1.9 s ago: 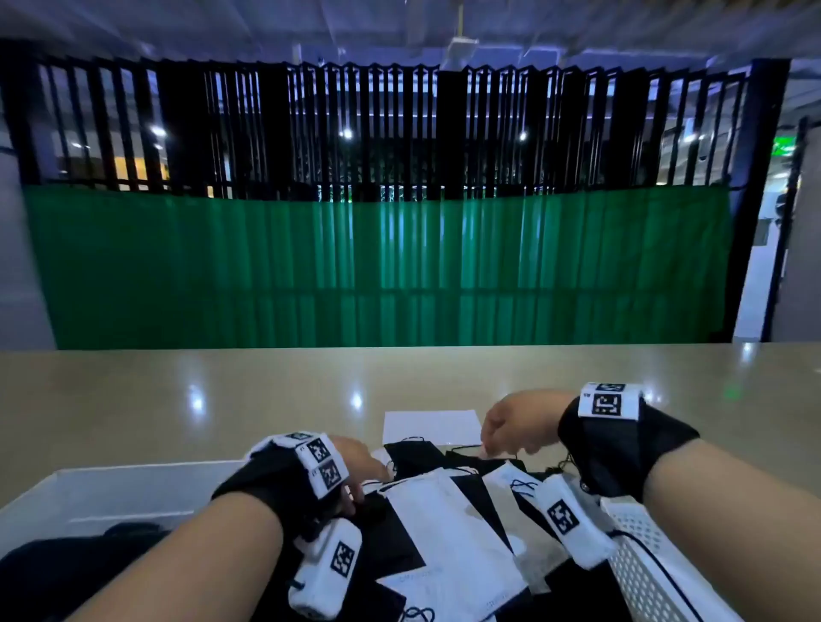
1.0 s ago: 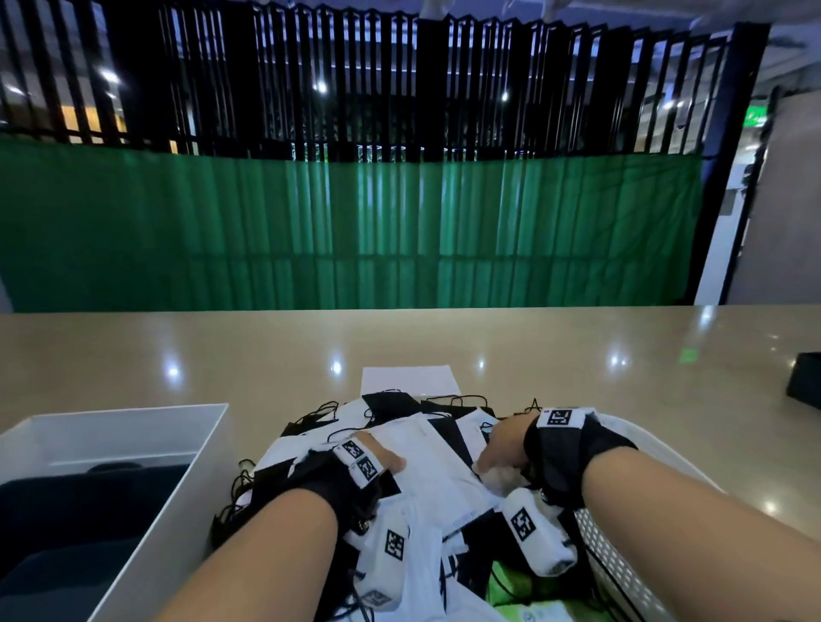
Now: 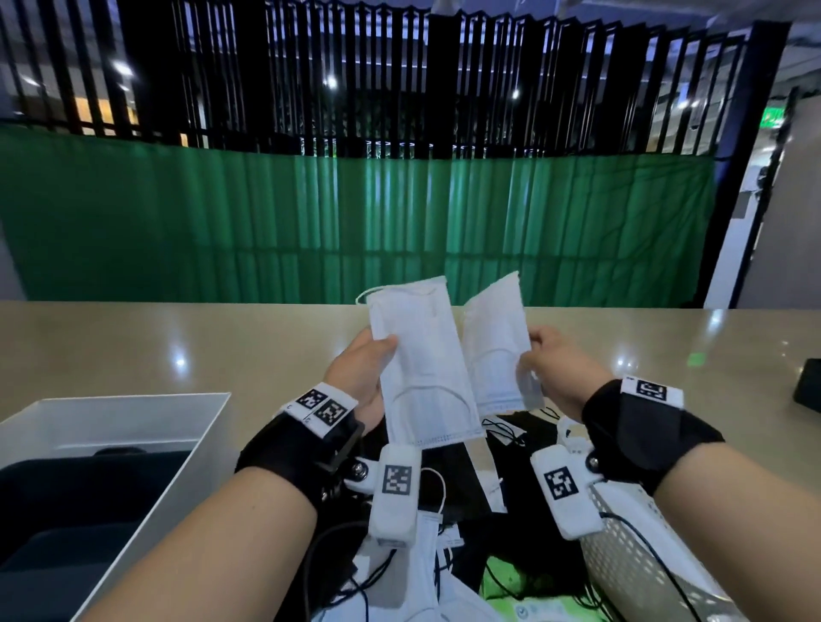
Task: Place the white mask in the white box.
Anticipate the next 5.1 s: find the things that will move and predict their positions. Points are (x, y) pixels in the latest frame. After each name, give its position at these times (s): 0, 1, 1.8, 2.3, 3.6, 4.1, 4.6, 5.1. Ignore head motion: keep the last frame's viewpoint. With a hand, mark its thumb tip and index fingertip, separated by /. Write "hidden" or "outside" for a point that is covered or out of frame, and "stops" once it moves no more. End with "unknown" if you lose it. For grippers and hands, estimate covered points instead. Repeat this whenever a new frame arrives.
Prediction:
white face mask: (421, 363) (422, 396) (413, 303) (331, 338) (222, 386) (118, 383) (7, 536) (8, 568)
white face mask: (498, 346) (440, 389) (423, 306) hidden hidden hidden hidden hidden
white box with dark tray: (103, 507) (103, 507) (103, 507) (103, 507) hidden (52, 556) stops
left hand: (396, 344)/(406, 328) (418, 386)/(390, 332) (395, 307)/(391, 319) (126, 380)/(116, 368) unknown
right hand: (522, 365)/(508, 342) (446, 399)/(441, 369) (429, 258)/(417, 306) (372, 329)/(385, 274) (278, 361)/(264, 322) (186, 369)/(187, 330) (155, 496)/(146, 472) (162, 503)/(149, 483)

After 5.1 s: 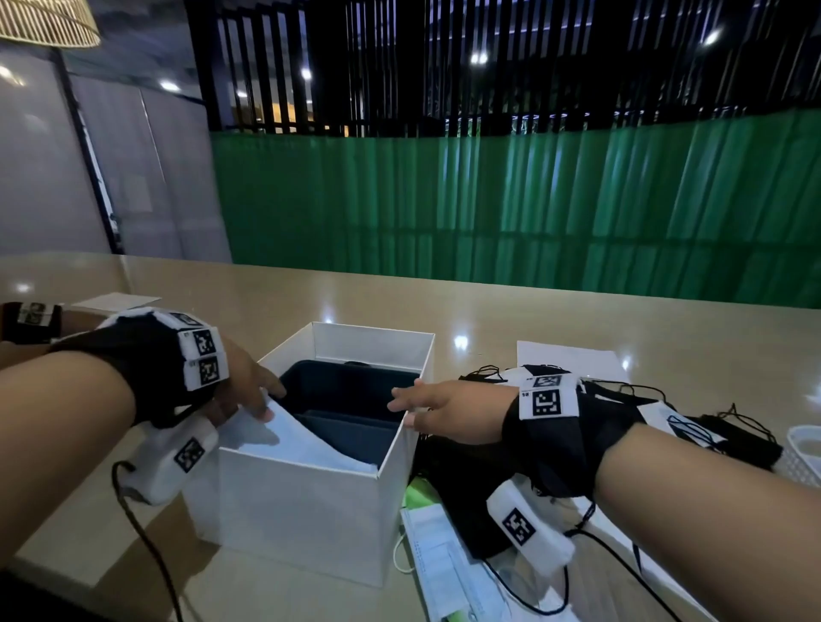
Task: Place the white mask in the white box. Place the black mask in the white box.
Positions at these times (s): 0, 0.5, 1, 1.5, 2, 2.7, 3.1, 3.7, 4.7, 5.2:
white face mask: (293, 442) (309, 452) stops
black face mask: (468, 494) (468, 494) (468, 494) (468, 494) (519, 510) (593, 416) (576, 457) (587, 465) (636, 452) (637, 457)
black face mask: hidden hidden hidden (676, 523) (668, 495) (767, 359) (658, 397) (596, 464) (640, 451) (643, 456)
left hand: (262, 419)/(279, 395) (412, 319)/(422, 314) (531, 412)/(516, 403) (481, 470)/(497, 460) (503, 460)/(518, 462) (572, 401)/(580, 381) (556, 415)/(592, 428) (576, 455)/(592, 434) (532, 407)/(528, 397) (544, 435)/(525, 401)
right hand: (401, 418)/(384, 402) (524, 370)/(509, 361) (634, 441)/(640, 443) (629, 464)/(643, 475) (646, 449)/(666, 454) (763, 383)/(745, 360) (681, 415)/(651, 385) (627, 462)/(647, 463) (661, 465)/(644, 450) (658, 458)/(644, 461)

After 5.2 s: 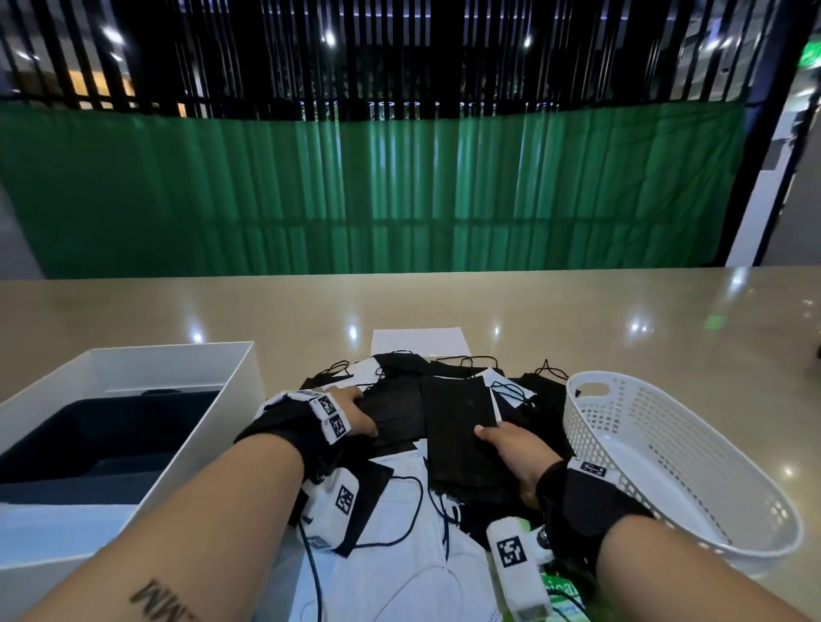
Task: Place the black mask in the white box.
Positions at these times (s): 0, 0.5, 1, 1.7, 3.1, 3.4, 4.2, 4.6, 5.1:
black face mask: (462, 430) (463, 435) (462, 434) (468, 448) (468, 449) (467, 439) (448, 391) (415, 353) (437, 430)
black face mask: (391, 410) (380, 417) (396, 323) (463, 435) (468, 449) (467, 439) hidden hidden hidden
left hand: (375, 429)/(361, 397) (343, 406)/(339, 397) (372, 312)/(370, 314) (421, 415)/(417, 399) (441, 425)/(432, 394) (455, 410)/(426, 369) (454, 379)/(455, 347) (397, 303)/(399, 290) (350, 357)/(346, 366)
right hand: (473, 429)/(464, 434) (477, 420)/(464, 434) (482, 414)/(466, 434) (477, 439)/(465, 431) (510, 385)/(480, 437) (475, 436)/(465, 428) (438, 396)/(443, 364) (435, 395)/(431, 387) (473, 402)/(501, 425)

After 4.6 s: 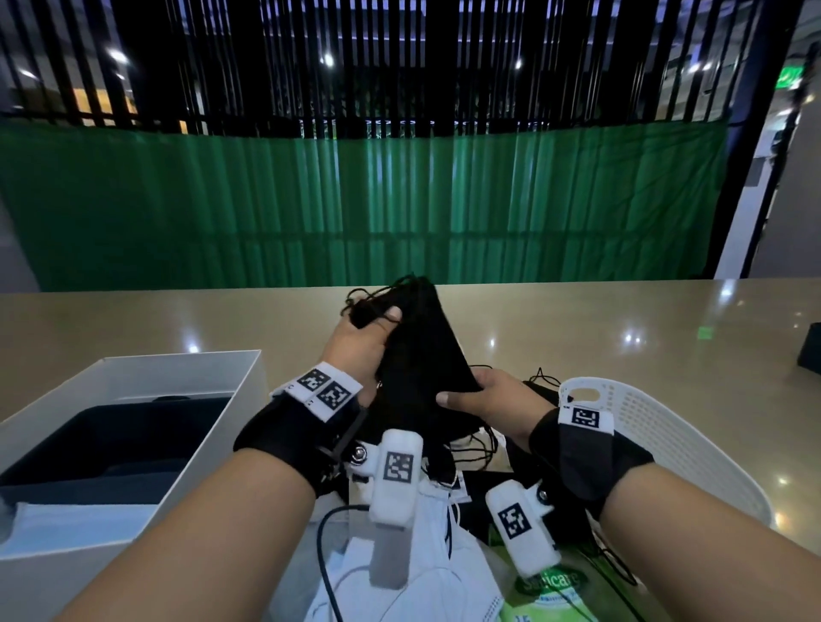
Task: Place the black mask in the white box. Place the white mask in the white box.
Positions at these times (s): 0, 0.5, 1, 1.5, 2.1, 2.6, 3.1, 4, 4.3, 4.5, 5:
black face mask: (417, 359) (437, 433) (440, 407) (309, 329) (143, 412) (161, 443) hidden hidden hidden hidden hidden
stack of white masks: hidden (399, 529) (399, 529) (399, 529) (399, 529) (399, 529) (399, 529) (407, 532) (418, 539) (412, 546) (425, 439)
white face mask: hidden hidden hidden hidden hidden hidden (467, 420) (469, 420) (490, 402) (508, 387) (500, 342)
left hand: (400, 313)/(402, 301) (355, 363)/(352, 371) (369, 365)/(356, 384) (205, 277)/(206, 285) (30, 328)/(49, 333) (124, 349)/(123, 358) (344, 359)/(337, 364) (394, 493)/(383, 476) (404, 499)/(398, 479) (387, 501)/(385, 473) (392, 387)/(391, 369)
right hand: (436, 398)/(432, 391) (471, 405)/(498, 427) (490, 355)/(512, 381) (435, 339)/(441, 321) (272, 385)/(242, 381) (332, 385)/(312, 379) (458, 406)/(467, 413) (504, 447)/(504, 440) (507, 390)/(509, 391) (525, 364)/(526, 365) (526, 341)/(521, 329)

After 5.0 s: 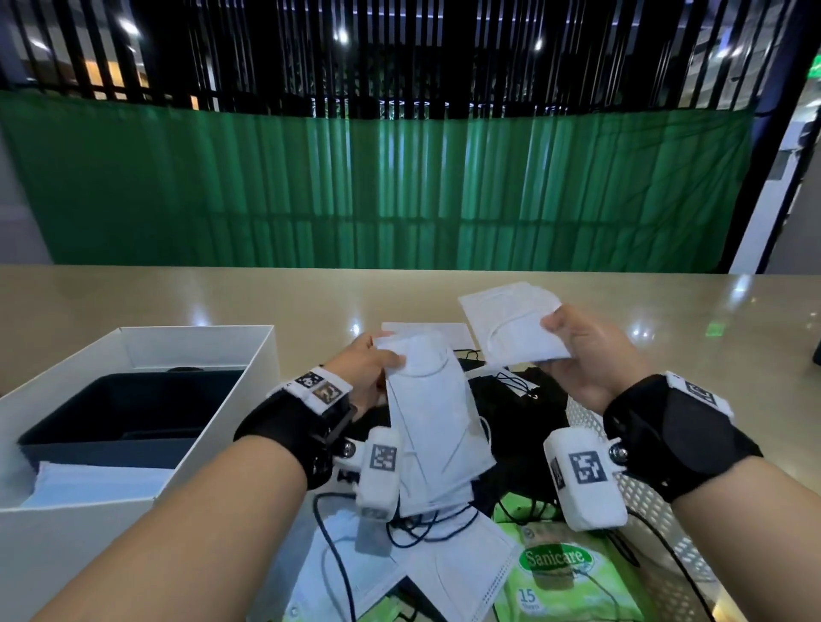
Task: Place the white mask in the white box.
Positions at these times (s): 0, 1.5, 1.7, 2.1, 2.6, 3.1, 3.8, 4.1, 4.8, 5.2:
stack of white masks: (434, 417) (426, 405) (448, 393) (442, 428) (451, 423) (455, 426) (431, 421) (403, 434) (449, 348) (449, 410)
white face mask: (513, 323) (426, 399) (448, 387) (444, 424) (451, 419) (455, 422) hidden hidden hidden hidden
pale blue face mask: (319, 466) (319, 466) (319, 466) (327, 479) (342, 409) (351, 304) (418, 385) (401, 427) (449, 340) hidden
left hand: (403, 364)/(402, 348) (400, 361)/(417, 367) (363, 391)/(363, 402) (338, 437)/(304, 418) (321, 381)/(311, 332) (287, 253)/(250, 205) (362, 363)/(366, 356) (369, 372)/(361, 373) (389, 368)/(389, 342) (405, 423)/(400, 386)
right hand: (540, 323)/(535, 310) (449, 434)/(434, 424) (465, 420)/(448, 402) (461, 443)/(448, 421) (466, 437)/(454, 417) (473, 437)/(459, 419) (464, 399)/(427, 385) (403, 448)/(392, 425) (485, 372)/(482, 358) (480, 399)/(489, 377)

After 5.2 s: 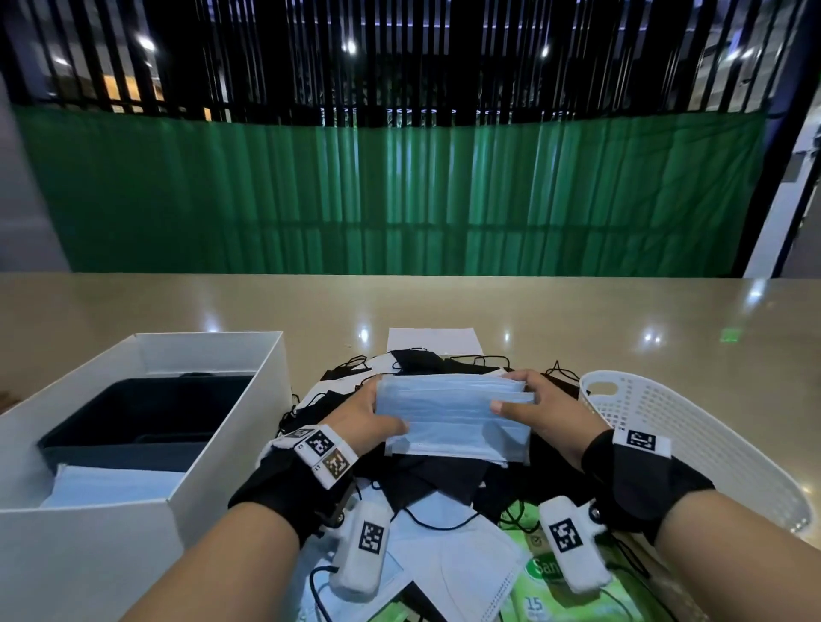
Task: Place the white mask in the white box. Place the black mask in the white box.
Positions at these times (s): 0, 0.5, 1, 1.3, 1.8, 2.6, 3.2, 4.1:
stack of white masks: (455, 417) (452, 387) (447, 409) (449, 417) (408, 331) (98, 429) (147, 471) (109, 489)
left hand: (412, 429)/(407, 392) (399, 379)/(399, 375) (402, 429)/(412, 402) (406, 440)/(415, 416) (364, 309)/(362, 299) outside/(13, 401) (96, 433)/(82, 389) (390, 429)/(356, 411)
right hand: (487, 406)/(496, 383) (501, 380)/(511, 336) (494, 393)/(476, 361) (497, 418)/(491, 399) (452, 348)/(450, 344) (234, 412)/(223, 390) (255, 427)/(239, 394) (483, 447)/(488, 441)

